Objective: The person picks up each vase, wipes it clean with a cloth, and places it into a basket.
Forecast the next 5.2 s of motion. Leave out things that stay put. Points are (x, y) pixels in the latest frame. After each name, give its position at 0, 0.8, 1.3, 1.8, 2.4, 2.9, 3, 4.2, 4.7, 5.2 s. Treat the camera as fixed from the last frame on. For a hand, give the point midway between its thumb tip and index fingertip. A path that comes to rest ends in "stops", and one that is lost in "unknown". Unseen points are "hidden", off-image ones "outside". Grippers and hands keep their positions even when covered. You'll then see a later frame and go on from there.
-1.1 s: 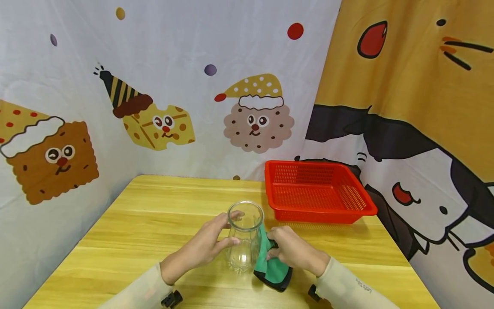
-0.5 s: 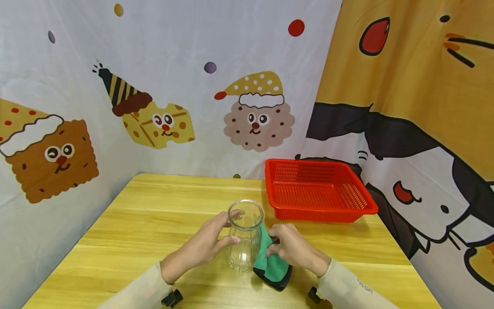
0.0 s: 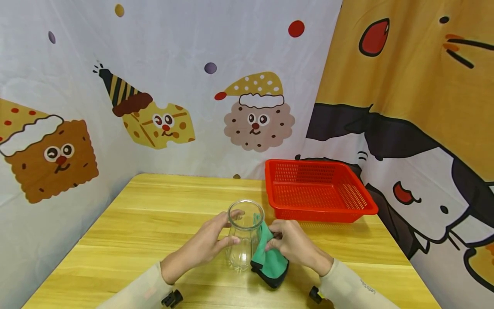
green cloth with black edging: (269, 257) (267, 248) (266, 243) (266, 236) (265, 236) (264, 236) (264, 236) (264, 242) (264, 246) (265, 249)
right hand: (265, 248) (263, 237) (263, 231) (265, 223) (264, 225) (262, 225) (262, 225) (261, 234) (261, 238) (262, 245)

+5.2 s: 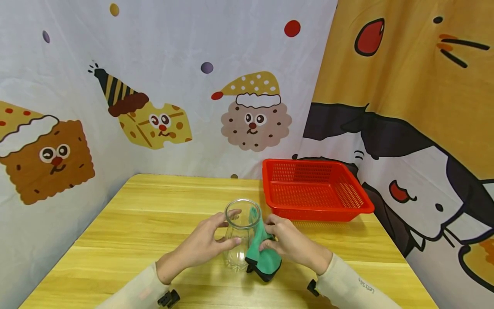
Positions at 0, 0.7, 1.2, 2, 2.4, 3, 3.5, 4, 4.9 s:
green cloth with black edging: (262, 249) (266, 260) (267, 262) (268, 262) (267, 261) (268, 261) (268, 259) (266, 253) (264, 241)
right hand: (259, 245) (264, 258) (264, 260) (265, 259) (266, 258) (265, 257) (270, 251) (261, 245) (258, 230)

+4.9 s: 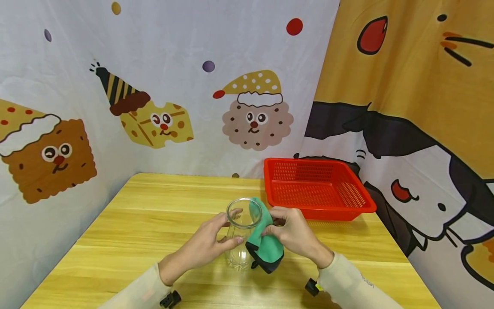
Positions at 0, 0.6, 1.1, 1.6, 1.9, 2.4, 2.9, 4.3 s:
green cloth with black edging: (266, 240) (267, 233) (270, 227) (272, 225) (275, 224) (280, 222) (283, 222) (290, 244)
right hand: (259, 230) (263, 221) (268, 217) (271, 216) (275, 216) (281, 215) (286, 215) (286, 238)

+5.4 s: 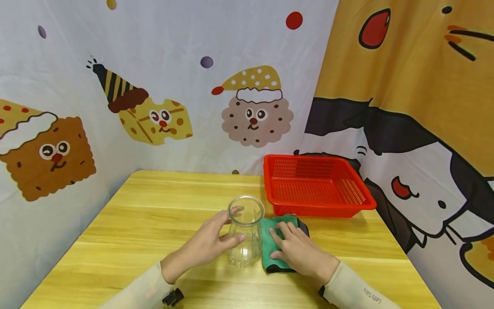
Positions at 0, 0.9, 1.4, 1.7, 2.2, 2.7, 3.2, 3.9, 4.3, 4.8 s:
clear glass vase: (245, 233) (245, 233) (245, 233) (245, 233) (245, 234) (246, 234) (245, 233) (252, 201) (269, 177) (286, 164)
left hand: (246, 223) (246, 223) (246, 223) (246, 225) (247, 227) (247, 227) (247, 228) (252, 201) (266, 181) (287, 166)
right hand: (271, 243) (305, 203) (333, 187) (342, 184) (347, 186) stops

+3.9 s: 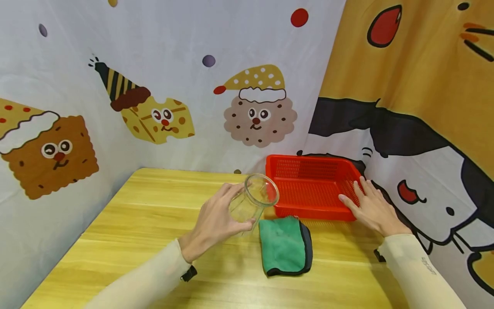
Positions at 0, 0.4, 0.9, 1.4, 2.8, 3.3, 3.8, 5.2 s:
clear glass vase: (252, 203) (270, 179) (288, 166) (304, 162) (307, 188) stops
left hand: (252, 204) (267, 184) (289, 168) (308, 164) (312, 189) (310, 186) (310, 185) (261, 182)

